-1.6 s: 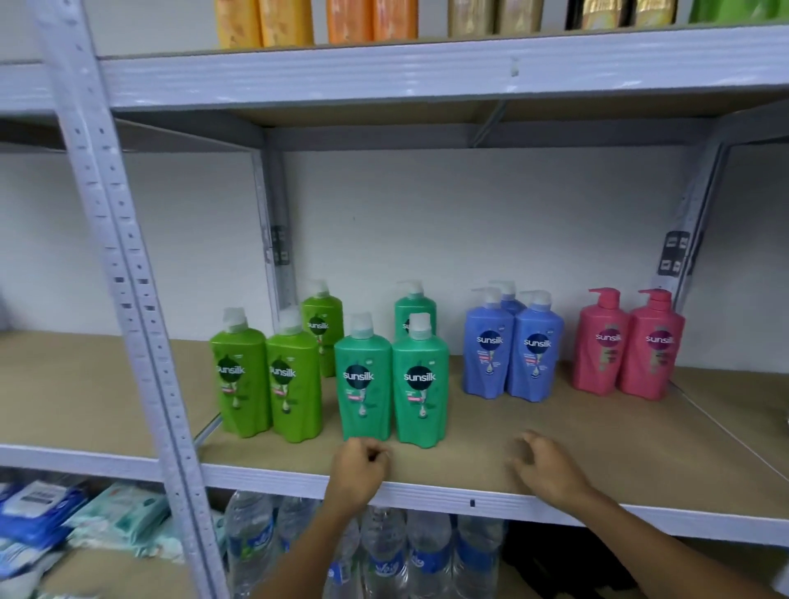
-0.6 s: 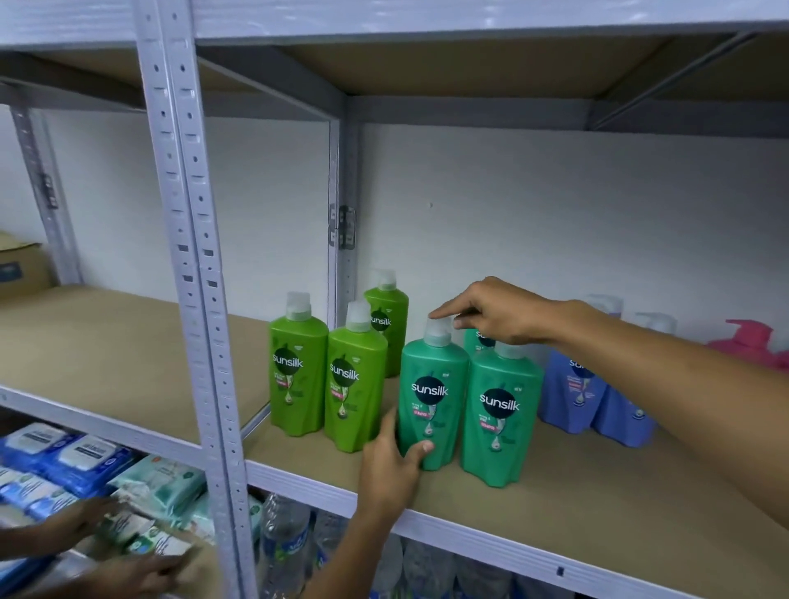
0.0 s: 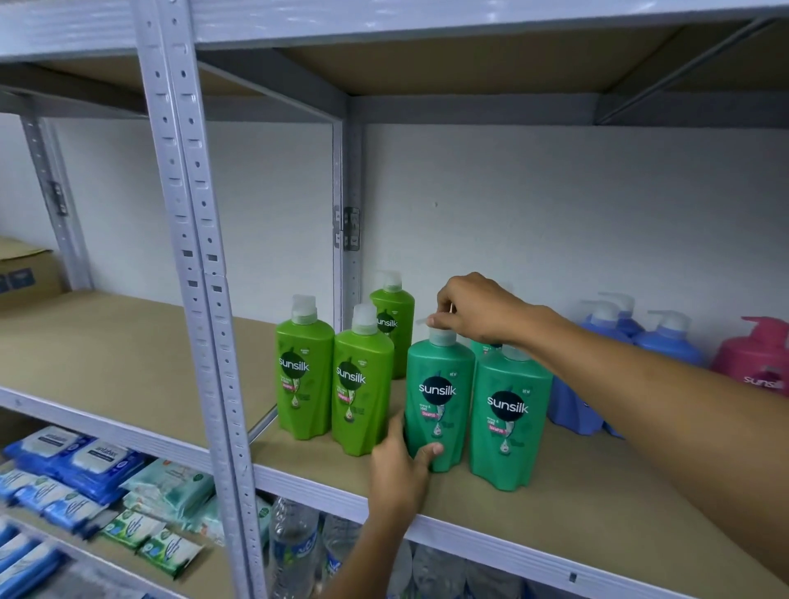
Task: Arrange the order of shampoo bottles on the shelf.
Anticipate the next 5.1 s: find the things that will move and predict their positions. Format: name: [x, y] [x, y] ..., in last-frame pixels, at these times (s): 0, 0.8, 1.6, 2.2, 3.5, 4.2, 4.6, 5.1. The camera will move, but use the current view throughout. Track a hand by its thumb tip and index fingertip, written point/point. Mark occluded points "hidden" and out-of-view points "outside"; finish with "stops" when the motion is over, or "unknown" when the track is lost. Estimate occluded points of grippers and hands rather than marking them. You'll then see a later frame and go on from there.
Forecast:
teal Sunsilk pump bottle: [439, 400] [439, 402] [440, 400] [456, 379] [465, 353] [502, 354] stops
teal Sunsilk pump bottle: [508, 415] [508, 415] [508, 415] [505, 416] [515, 395] [527, 424] [559, 448] [553, 445]
left hand: [440, 443]/[411, 411] [441, 443]/[410, 412] [440, 442]/[415, 417] [454, 427]/[442, 400] [460, 390]/[447, 375] [483, 408]/[477, 404] [599, 356]/[545, 335] [552, 343]/[558, 341]
right hand: [426, 320]/[446, 323] [423, 320]/[434, 317] [520, 289]/[517, 281] [507, 480]/[515, 430] [512, 450]/[525, 408] [521, 489]/[538, 440] [533, 506]/[551, 457] [537, 509]/[555, 466]

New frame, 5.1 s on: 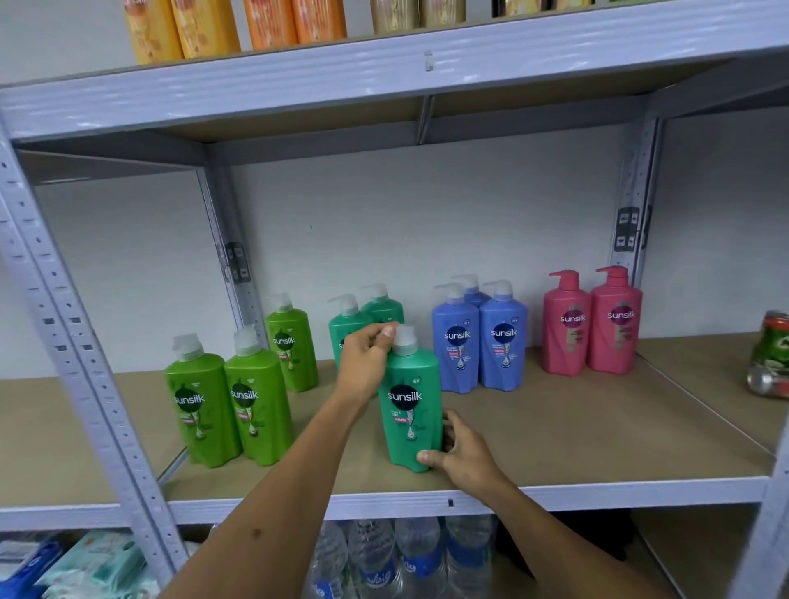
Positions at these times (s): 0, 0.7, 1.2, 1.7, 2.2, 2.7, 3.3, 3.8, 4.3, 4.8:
teal Sunsilk pump bottle: [344, 338] [344, 338] [344, 338] [351, 344] [353, 348] [352, 355] stops
teal Sunsilk pump bottle: [411, 405] [408, 401] [406, 365] [401, 351] stops
lime green Sunsilk pump bottle: [258, 401] [258, 401] [258, 401] [258, 401] [258, 401] [258, 401] [258, 401] [270, 397] [283, 393] [283, 391]
left hand: [391, 327]/[399, 324] [371, 359]/[370, 357] [346, 414]/[337, 407] [363, 385]/[341, 363] [363, 384]/[345, 364] [356, 413]/[346, 397] [248, 456]/[245, 442] [287, 434]/[253, 424] [305, 430]/[282, 411] [306, 428]/[279, 409]
right hand: [417, 460]/[426, 422] [419, 453]/[425, 415] [413, 409]/[420, 388] [409, 389]/[418, 376] [411, 385]/[421, 379] [422, 397]/[431, 383] [317, 445]/[328, 431] [326, 395]/[329, 387] [255, 329]/[286, 330] [267, 329]/[284, 336]

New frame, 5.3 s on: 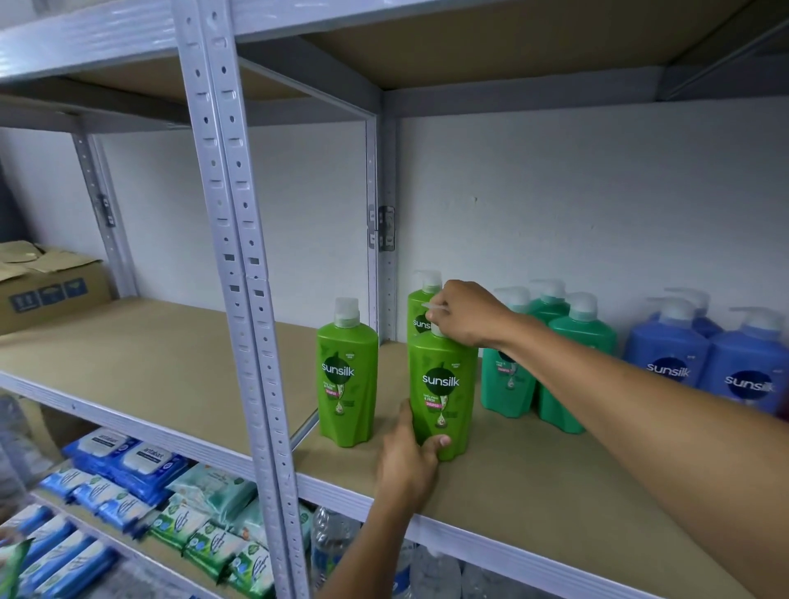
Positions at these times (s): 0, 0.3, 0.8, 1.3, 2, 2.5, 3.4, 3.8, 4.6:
lime green Sunsilk pump bottle: [441, 389] [442, 389] [445, 390] [453, 387] [459, 354] [457, 348] stops
lime green Sunsilk pump bottle: [346, 379] [346, 379] [346, 379] [346, 379] [346, 379] [346, 379] [346, 373] [361, 386] [462, 420]
left hand: [446, 435]/[418, 399] [446, 435]/[419, 398] [445, 438]/[424, 401] [446, 441]/[437, 413] [429, 439]/[415, 405] [433, 435]/[414, 412] [373, 423]/[327, 413] [378, 430]/[340, 402] [473, 479]/[435, 440]
right hand: [433, 311]/[452, 322] [434, 316]/[440, 315] [433, 316]/[420, 304] [456, 454]/[472, 410] [457, 410]/[467, 393] [459, 400]/[469, 391] [476, 431]/[484, 412] [466, 461]/[473, 434] [448, 331]/[443, 322]

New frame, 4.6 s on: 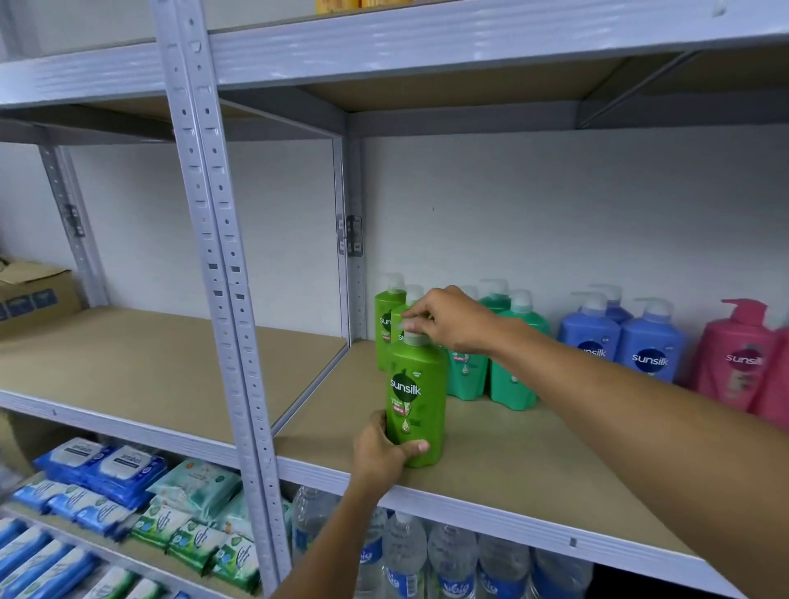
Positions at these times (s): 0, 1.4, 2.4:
lime green Sunsilk pump bottle: [409, 321] [409, 321] [383, 328]
lime green Sunsilk pump bottle: [417, 398] [370, 360] [366, 344]
left hand: [430, 448]/[398, 419] [381, 397]/[363, 385] [363, 381]/[355, 358]
right hand: [403, 324]/[400, 317] [423, 395]/[444, 385] [415, 379]/[434, 376]

